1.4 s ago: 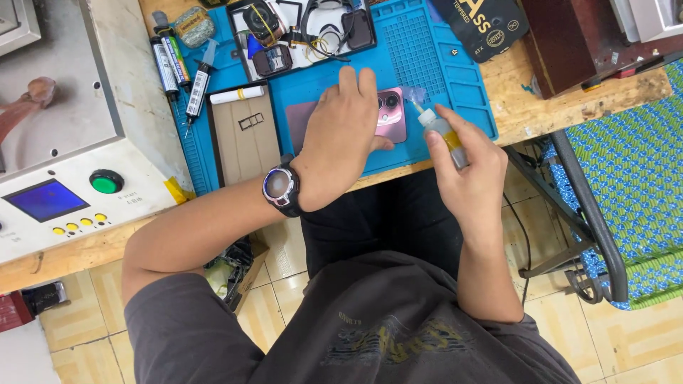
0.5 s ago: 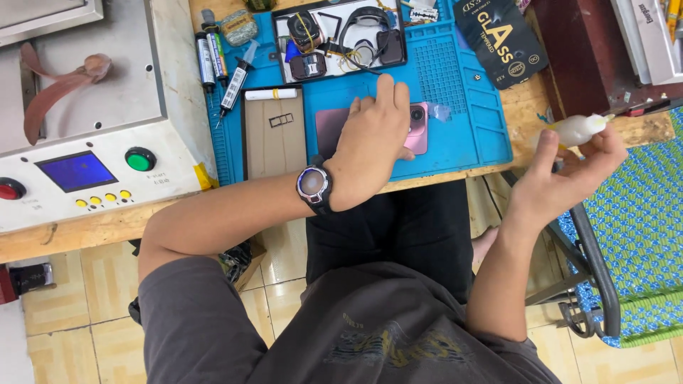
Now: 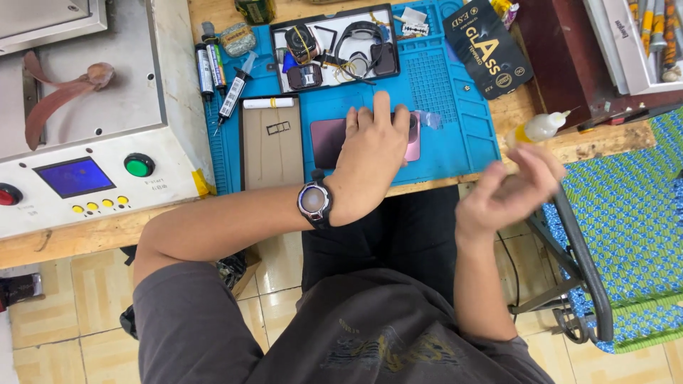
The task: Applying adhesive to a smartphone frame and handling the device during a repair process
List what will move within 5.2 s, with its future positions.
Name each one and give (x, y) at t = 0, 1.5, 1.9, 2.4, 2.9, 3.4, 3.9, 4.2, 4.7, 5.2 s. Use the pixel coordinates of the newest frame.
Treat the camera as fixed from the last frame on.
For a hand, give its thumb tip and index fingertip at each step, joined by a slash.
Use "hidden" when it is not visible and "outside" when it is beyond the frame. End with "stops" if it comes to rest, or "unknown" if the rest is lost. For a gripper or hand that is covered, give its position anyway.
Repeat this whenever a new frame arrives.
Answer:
left hand: (397, 159)/(394, 116) (409, 128)/(405, 119) (411, 131)/(405, 119) (400, 154)/(405, 125) (402, 162)/(404, 123) (403, 163)/(403, 124) (403, 165)/(404, 123) (402, 166)/(403, 121) (406, 168)/(404, 123) (408, 163)/(402, 125)
right hand: (503, 155)/(532, 144) (433, 110)/(426, 120) (433, 112)/(427, 124) (434, 117)/(435, 128) (433, 120)/(434, 132) (432, 125)/(434, 137) (431, 128)/(436, 141) (432, 130)/(435, 141) (430, 135)/(435, 147) (429, 138)/(437, 153)

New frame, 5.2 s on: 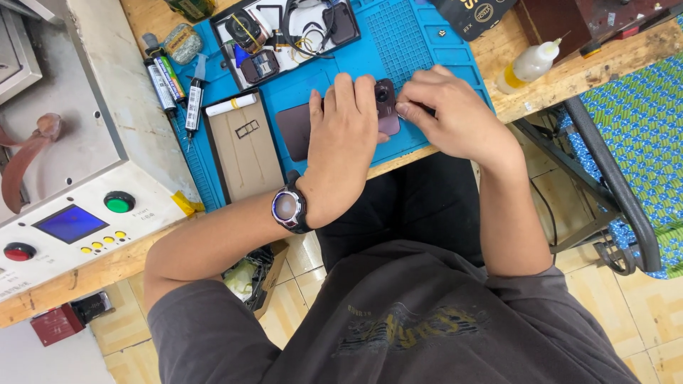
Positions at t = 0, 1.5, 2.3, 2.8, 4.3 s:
small squeeze bottle with yellow band: (528, 66) (528, 66) (528, 66) (480, 129) (518, 94)
left hand: (386, 135)/(363, 98) (386, 139)/(355, 89) (386, 155)/(363, 95) (384, 149)/(358, 94) (383, 148)/(363, 92)
right hand: (397, 106)/(411, 119) outside/(277, 339) (497, 92)/(524, 87) (456, 146)/(469, 126) (498, 106)/(530, 88)

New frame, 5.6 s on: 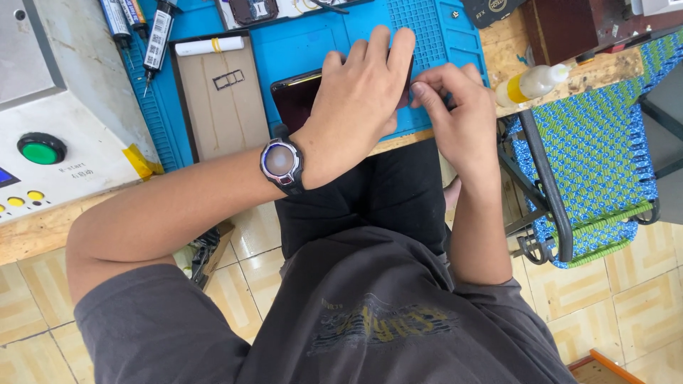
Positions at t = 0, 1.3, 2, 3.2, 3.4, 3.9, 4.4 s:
left hand: (372, 89)/(397, 51) (391, 59)/(401, 64) (394, 57)/(402, 64) (393, 55)/(403, 62) (391, 55)/(402, 63) (387, 57)/(401, 63) (385, 58)/(400, 66)
right hand: (416, 84)/(413, 93) (413, 89)/(414, 97) (412, 92)/(414, 99) (412, 98)/(422, 108) (411, 99)/(426, 111) (413, 89)/(421, 102) (411, 98)/(416, 103)

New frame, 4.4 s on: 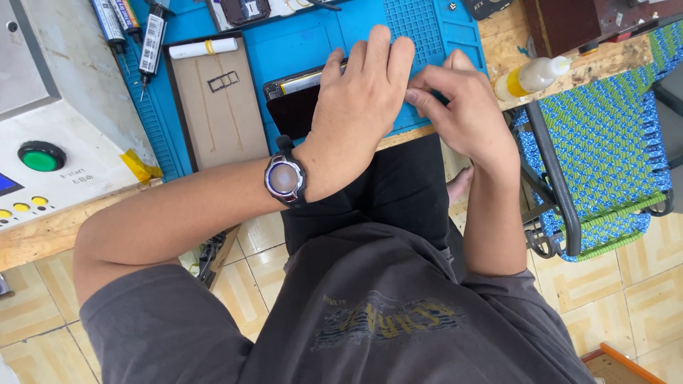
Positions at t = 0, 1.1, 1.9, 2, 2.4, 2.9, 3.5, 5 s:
pink-purple smartphone: (337, 98) (333, 86) (328, 88) (328, 89) (330, 89) (331, 91) (354, 84) (367, 47)
small squeeze bottle with yellow band: (530, 78) (530, 78) (532, 83) (491, 103) (441, 133) (442, 133) (540, 56) hidden
thin translucent plastic pry film: hidden hidden (411, 91) (412, 92) (414, 90) (414, 91) (451, 80) hidden
left hand: (376, 55)/(390, 63) (378, 93)/(395, 34) (374, 96)/(383, 48) (373, 96)/(383, 49) (374, 87)/(384, 49) (372, 83)/(385, 52) (402, 73)/(406, 39) (425, 49)/(398, 20)
right hand: (406, 95)/(411, 100) (410, 86)/(410, 83) (506, 75)/(537, 79) (467, 108)/(495, 93) (422, 132)/(434, 102) (427, 131)/(436, 103) (515, 68)/(577, 43) (421, 37)/(431, 38)

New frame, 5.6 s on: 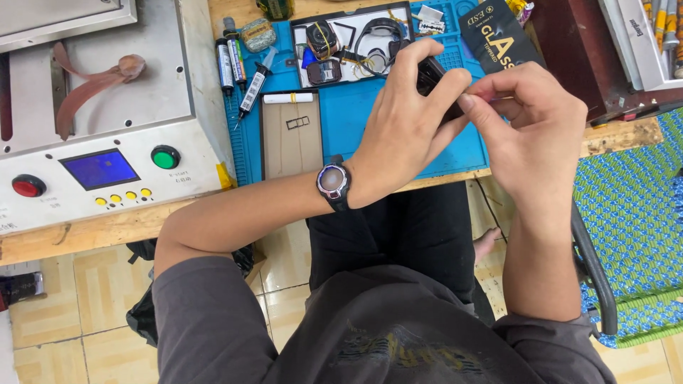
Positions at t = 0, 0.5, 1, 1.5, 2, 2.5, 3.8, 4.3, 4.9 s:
pink-purple smartphone: (425, 98) (432, 97) (430, 96) (423, 102) (414, 116) (410, 117) (422, 96) (412, 96) (411, 96)
left hand: (469, 106)/(460, 82) (467, 108)/(462, 85) (466, 105)/(457, 88) (457, 105)/(447, 94) (437, 116)/(433, 119) (435, 119)/(427, 122) (450, 105)/(451, 98) (437, 104)/(436, 97) (426, 116)/(435, 99)
right hand: (463, 96)/(470, 92) (468, 99)/(476, 98) (467, 101)/(477, 100) (468, 97)/(472, 90) (460, 115)/(472, 114) (469, 127)/(480, 141) (471, 107)/(476, 113) (457, 106)/(453, 109) (457, 101)/(451, 112)

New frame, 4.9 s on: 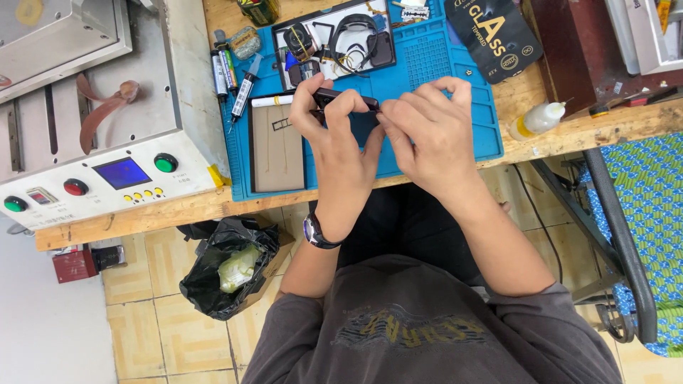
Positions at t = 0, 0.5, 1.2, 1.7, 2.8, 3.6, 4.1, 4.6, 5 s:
pink-purple smartphone: (345, 106) (345, 107) (346, 109) (346, 108) (347, 108) (345, 108) (329, 124) (323, 116) (325, 118)
small squeeze bottle with yellow band: (537, 121) (537, 121) (537, 121) (537, 121) (537, 121) (537, 121) (537, 121) (527, 118) (497, 140)
left hand: (370, 121)/(360, 109) (370, 123)/(361, 113) (368, 126)/(360, 117) (367, 124)/(359, 119) (372, 120)/(356, 120) (372, 120)/(354, 119) (358, 122)/(316, 116) (359, 119)/(332, 97) (366, 120)/(336, 101)
right hand: (386, 108)/(386, 119) (386, 109)/(387, 120) (385, 114)/(387, 126) (385, 117)/(388, 127) (386, 118)/(390, 129) (387, 119)/(391, 131) (374, 135)/(382, 120) (504, 115)/(544, 123) (480, 151)/(511, 131)

